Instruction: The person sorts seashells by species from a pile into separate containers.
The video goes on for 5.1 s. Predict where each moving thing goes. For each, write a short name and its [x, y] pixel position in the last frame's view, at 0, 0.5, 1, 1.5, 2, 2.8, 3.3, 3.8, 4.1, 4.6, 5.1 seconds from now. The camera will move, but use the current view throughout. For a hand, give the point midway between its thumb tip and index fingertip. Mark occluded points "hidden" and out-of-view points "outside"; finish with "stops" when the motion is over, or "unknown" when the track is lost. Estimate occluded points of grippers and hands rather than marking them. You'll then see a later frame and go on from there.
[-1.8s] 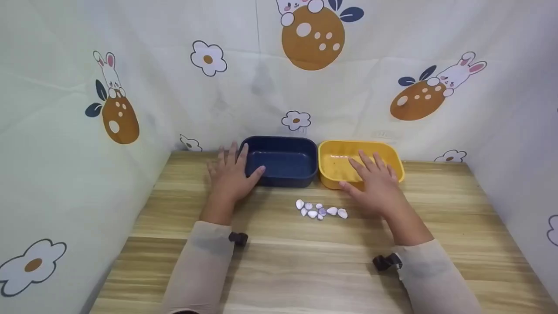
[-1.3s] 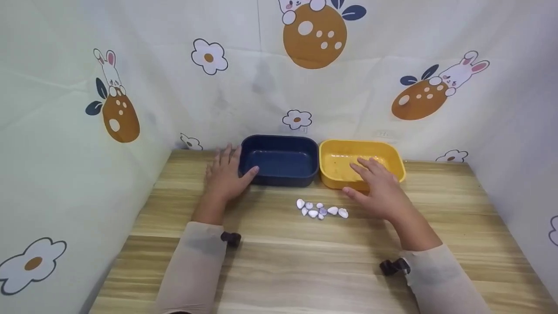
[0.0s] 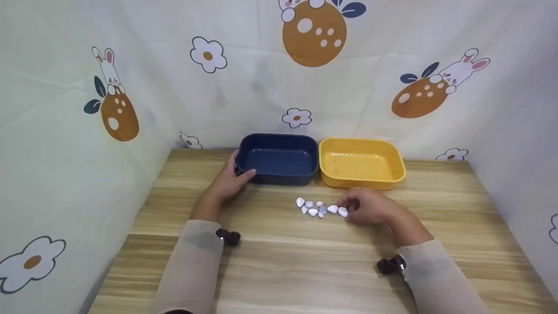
white oval seashell: [343, 212] [343, 212] [343, 212] [344, 205] [349, 183] [341, 157] [314, 157] [302, 160] [306, 172] stops
right hand: [341, 216] [339, 219] [338, 219] [340, 211] [345, 187] [337, 161] [309, 161] [300, 162] [301, 162] [305, 172] [320, 183]

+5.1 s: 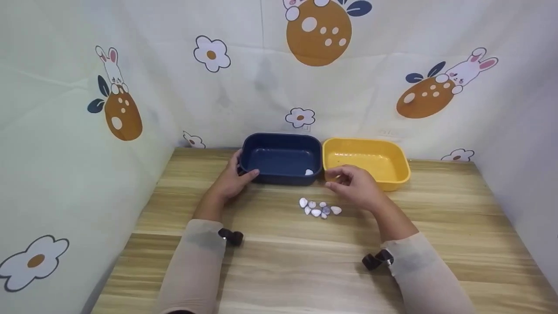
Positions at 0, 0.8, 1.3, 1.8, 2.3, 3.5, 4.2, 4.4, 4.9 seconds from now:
white triangular seashell: [336, 210] [336, 210] [336, 209] [336, 209] [335, 201] [317, 163] [306, 163] [307, 171] [307, 171]
right hand: [323, 183] [330, 201] [330, 213] [331, 214] [330, 206] [312, 168] [304, 164] [304, 164] [305, 173]

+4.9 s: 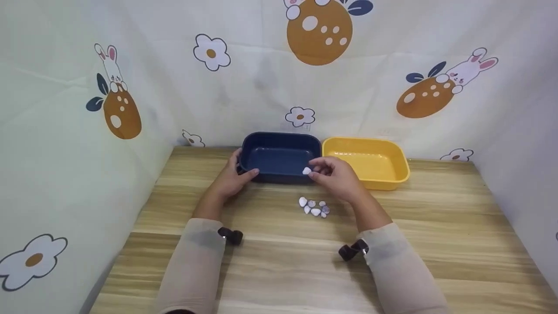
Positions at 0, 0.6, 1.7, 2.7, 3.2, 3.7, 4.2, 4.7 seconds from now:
gray seashell: [325, 209] [325, 209] [325, 209] [330, 194] [366, 168] [376, 164] hidden hidden
right hand: [305, 173] [313, 195] [320, 214] [326, 198] [359, 171] [370, 165] [367, 165] [351, 172]

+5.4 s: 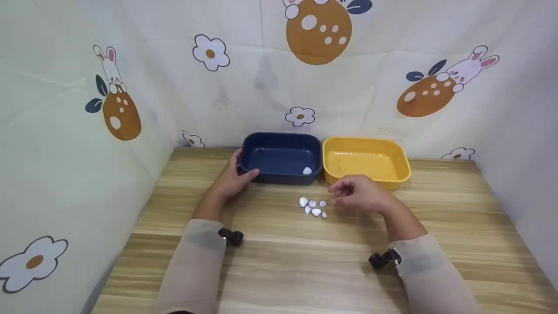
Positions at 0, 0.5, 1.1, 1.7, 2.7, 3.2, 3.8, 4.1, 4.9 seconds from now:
small white seashell: [323, 215] [323, 215] [324, 214] [325, 205] [359, 169] [365, 165] hidden hidden hidden
right hand: [329, 201] [323, 218] [322, 220] [323, 211] [354, 173] [360, 168] [352, 171] [334, 182] [317, 205]

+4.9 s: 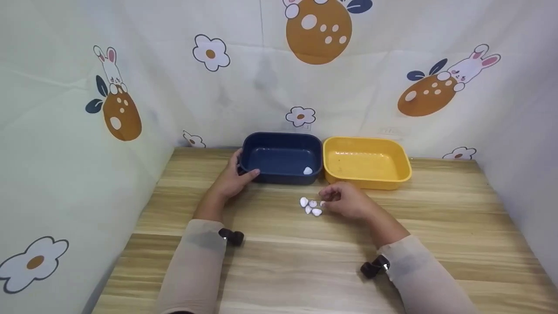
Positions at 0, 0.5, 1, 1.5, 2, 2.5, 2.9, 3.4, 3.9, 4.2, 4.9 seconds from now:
small round pale seashell: [323, 203] [323, 203] [324, 204] [324, 202] [336, 182] [354, 168] [366, 163] hidden hidden hidden hidden
right hand: [317, 205] [318, 208] [320, 209] [319, 207] [331, 187] [349, 172] [360, 165] [358, 165] [348, 170] [334, 178] [314, 204]

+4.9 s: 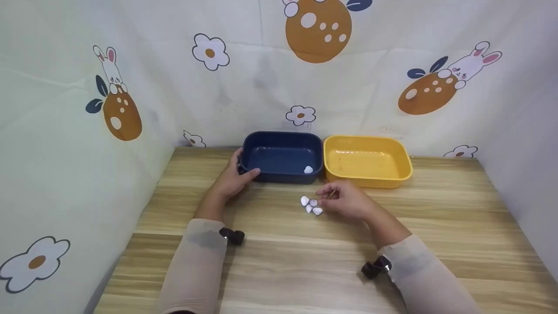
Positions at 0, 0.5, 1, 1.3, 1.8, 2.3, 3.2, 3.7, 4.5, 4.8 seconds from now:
white teardrop seashell: [317, 210] [317, 210] [317, 211] [317, 211] [315, 193] [310, 167] [302, 162] [298, 151] stops
right hand: [315, 203] [313, 217] [313, 218] [313, 217] [313, 200] [305, 174] [301, 163] [295, 177] [311, 189] [310, 199]

